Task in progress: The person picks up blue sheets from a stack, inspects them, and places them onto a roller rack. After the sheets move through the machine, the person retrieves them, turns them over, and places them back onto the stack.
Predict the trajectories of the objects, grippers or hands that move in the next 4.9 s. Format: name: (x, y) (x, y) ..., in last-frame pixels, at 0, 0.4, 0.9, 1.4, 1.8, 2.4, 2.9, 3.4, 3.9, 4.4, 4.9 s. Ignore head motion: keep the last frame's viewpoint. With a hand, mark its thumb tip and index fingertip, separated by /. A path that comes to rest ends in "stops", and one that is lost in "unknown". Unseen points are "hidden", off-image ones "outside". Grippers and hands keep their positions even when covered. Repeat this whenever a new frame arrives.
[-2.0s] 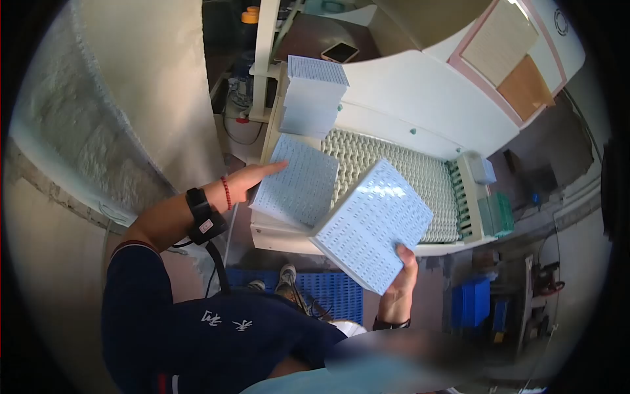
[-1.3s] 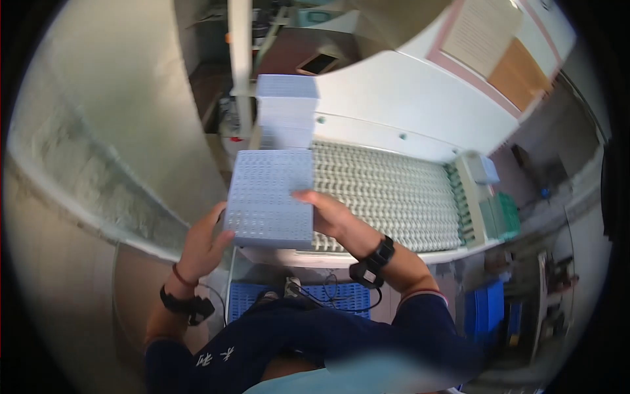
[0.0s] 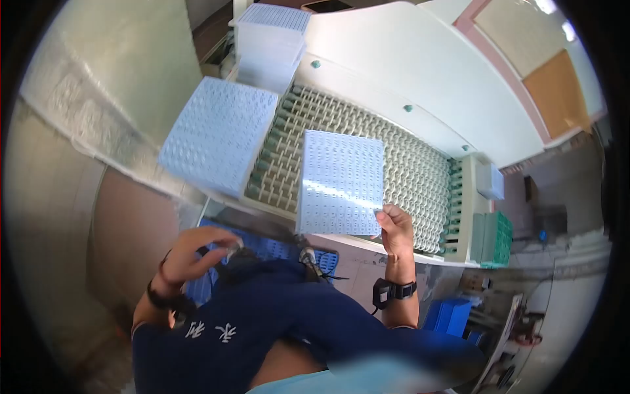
blue sheet: hidden hidden hidden (328, 172) (340, 167) (344, 140) stops
blue sheet: hidden hidden hidden hidden (372, 187) (383, 181) (390, 158) stops
blue sheet: hidden hidden hidden hidden hidden hidden hidden hidden (342, 214) (358, 164) (358, 164)
blue sheet: (342, 183) (360, 214) (337, 198) (384, 196) (421, 199) (452, 211) (440, 212) (369, 210) (385, 223) (387, 210) (387, 210)
left hand: (227, 253)/(232, 236) (315, 220)/(328, 221) (299, 204)/(304, 206) (293, 174)/(296, 177) (319, 194)/(317, 170) (360, 206)/(368, 183) (384, 195)/(382, 178) (323, 222)/(329, 226) (273, 218)/(278, 222) (227, 206)/(230, 203) (179, 171)/(162, 161)
right hand: (379, 212)/(373, 214) (373, 231)/(368, 233) (353, 225)/(355, 224) (390, 217)/(386, 219) (426, 218)/(422, 218) (451, 234)/(447, 234) (430, 236)/(426, 236) (372, 235)/(369, 233) (392, 241)/(388, 239) (414, 238)/(408, 240) (296, 206)/(292, 204)

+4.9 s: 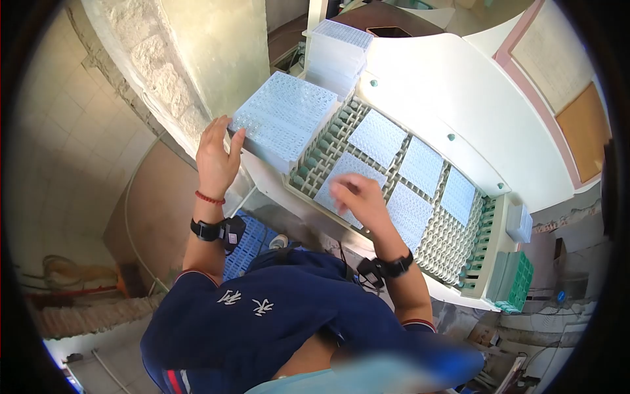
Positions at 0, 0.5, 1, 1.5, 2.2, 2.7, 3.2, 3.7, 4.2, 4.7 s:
blue sheet: hidden (289, 111) (399, 194) (424, 215) (459, 222) (467, 204) stops
blue sheet: hidden hidden hidden hidden hidden hidden (348, 202) (384, 160) stops
blue sheet: hidden hidden hidden hidden (368, 217) (370, 213) (402, 233) (433, 194) stops
blue sheet: hidden hidden hidden hidden hidden hidden hidden hidden (287, 117) (345, 179)
left hand: (243, 132)/(230, 122) (260, 155)/(249, 136) (334, 211)/(353, 210) (360, 224)/(370, 222) (324, 226)/(336, 223) (329, 224)/(338, 221) (313, 205)/(317, 207) (257, 172)/(258, 172) (258, 149)/(240, 131) (295, 216)/(312, 202)
right hand: (334, 185)/(332, 186) (330, 147)/(326, 153) (401, 237)/(397, 234) (411, 249)/(412, 246) (454, 241)/(459, 239) (376, 244)/(382, 240) (413, 259)/(413, 257) (412, 256)/(411, 252) (322, 161)/(320, 164) (387, 215)/(377, 218)

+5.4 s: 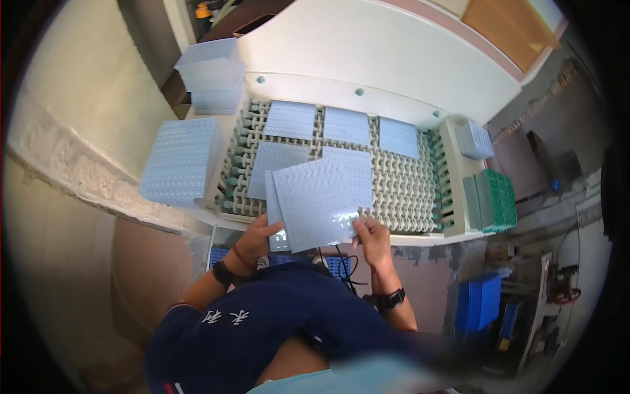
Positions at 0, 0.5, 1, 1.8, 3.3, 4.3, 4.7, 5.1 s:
blue sheet: (317, 204) (404, 182) (394, 137) stops
blue sheet: hidden hidden hidden hidden (277, 187) (277, 159) stops
blue sheet: hidden (280, 216) (289, 208) (297, 208) (415, 212) (173, 162) (222, 172) (365, 231)
left hand: (280, 225)/(289, 213) (250, 233)/(260, 221) (267, 224)/(277, 217) (275, 215)/(286, 214) (280, 222)/(278, 195) (145, 204)/(138, 194) (163, 232)/(154, 216) (252, 234)/(258, 227)
right hand: (356, 222)/(352, 228) (426, 200)/(433, 197) (318, 236)/(318, 232) (329, 232)/(331, 226) (444, 234)/(440, 232) (208, 168)/(209, 171) (277, 185)/(277, 186) (407, 264)/(401, 260)

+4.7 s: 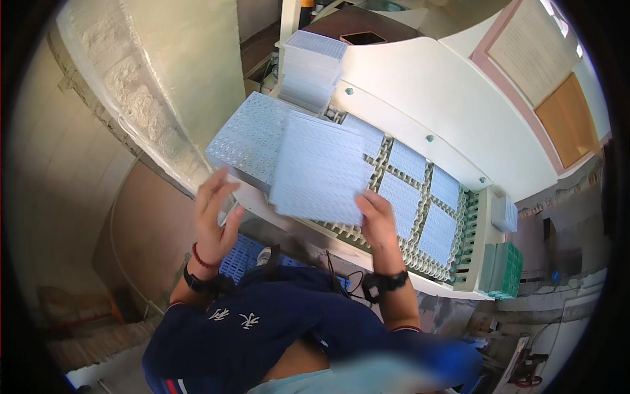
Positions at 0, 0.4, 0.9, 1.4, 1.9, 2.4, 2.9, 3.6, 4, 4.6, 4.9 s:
blue sheet: (320, 169) (464, 215) (367, 283) (325, 314) (362, 319) (395, 317) (426, 275) stops
blue sheet: hidden hidden hidden hidden (323, 228) (336, 196) stops
blue sheet: hidden hidden hidden hidden (374, 263) (384, 251) stops
blue sheet: hidden hidden hidden hidden hidden hidden hidden (247, 161) (289, 163) (352, 262) (335, 254)
left hand: (240, 205)/(236, 185) (314, 235)/(320, 230) (322, 276)/(337, 281) (304, 274)/(317, 276) (293, 245)/(306, 249) (297, 225)/(307, 234) (257, 230)/(268, 233) (211, 174)/(209, 161) (231, 224)/(226, 205) (312, 270)/(329, 273) (301, 265)/(315, 266)
right hand: (357, 199)/(353, 199) (430, 301)/(425, 297) (380, 290)/(376, 286) (354, 290)/(348, 288) (395, 281)/(390, 280) (423, 288)/(421, 285) (447, 286)/(447, 285) (290, 191)/(301, 187) (330, 192)/(326, 192) (368, 288)/(363, 289) (349, 280)/(344, 281)

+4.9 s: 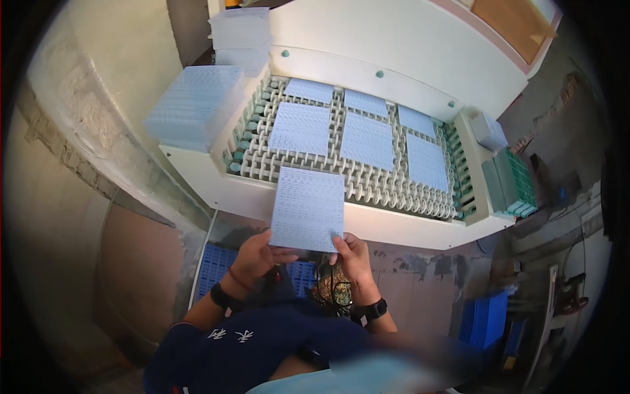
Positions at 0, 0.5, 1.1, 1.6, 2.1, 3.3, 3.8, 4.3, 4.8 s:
blue sheet: hidden hidden hidden (286, 182) (295, 167) (296, 105) stops
blue sheet: hidden hidden hidden hidden (345, 172) (351, 117) stops
blue sheet: (308, 209) (309, 202) (312, 195) (327, 190) (380, 181) (341, 191) (293, 198) (288, 199) (282, 200)
blue sheet: hidden hidden hidden hidden hidden (421, 169) (421, 169) (421, 159) (425, 155)
left hand: (269, 231)/(288, 230) (270, 225)/(285, 225) (272, 215)/(283, 216) (277, 199)/(286, 200) (262, 184)/(260, 182) (306, 210)/(318, 207) (259, 220)/(272, 215) (255, 220)/(268, 219) (251, 221)/(264, 219)
right hand: (336, 238)/(331, 241) (340, 234)/(342, 232) (339, 230)/(346, 226) (358, 220)/(354, 220) (403, 212)/(401, 210) (369, 226)/(366, 225) (414, 189)/(440, 175) (423, 180)/(446, 179) (436, 171)/(446, 178)

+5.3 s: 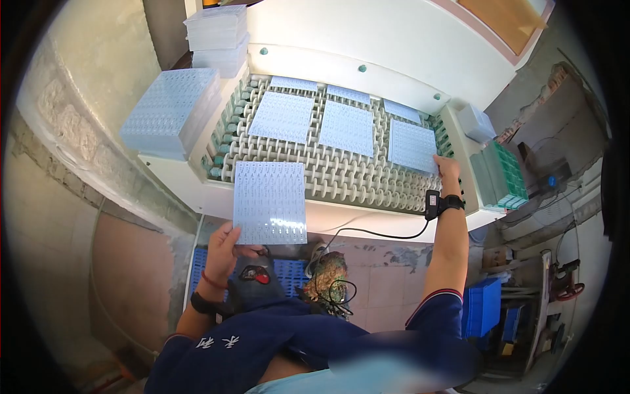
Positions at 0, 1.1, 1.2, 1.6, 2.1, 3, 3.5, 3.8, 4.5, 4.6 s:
blue sheet: (270, 203) (269, 165) (270, 162) (258, 129) stops
blue sheet: (414, 146) (346, 177) (345, 173) (339, 132) stops
blue sheet: hidden hidden hidden hidden hidden (280, 196) (326, 190) (411, 150) (405, 149) (405, 149)
left hand: (238, 228)/(251, 225) (269, 197)/(270, 176) (267, 194)/(269, 173) (214, 198)/(197, 175) (124, 138)/(115, 133) (245, 215)/(273, 204) (271, 228)/(285, 216) (250, 232)/(264, 223) stops
right hand: (433, 156)/(436, 162) (345, 213)/(361, 184) (344, 210)/(360, 181) (329, 202)/(340, 178) (190, 132)/(212, 118) (337, 206)/(333, 203) (371, 196)/(367, 195) (433, 165)/(432, 166) (320, 232)/(321, 231) (325, 229)/(324, 230)

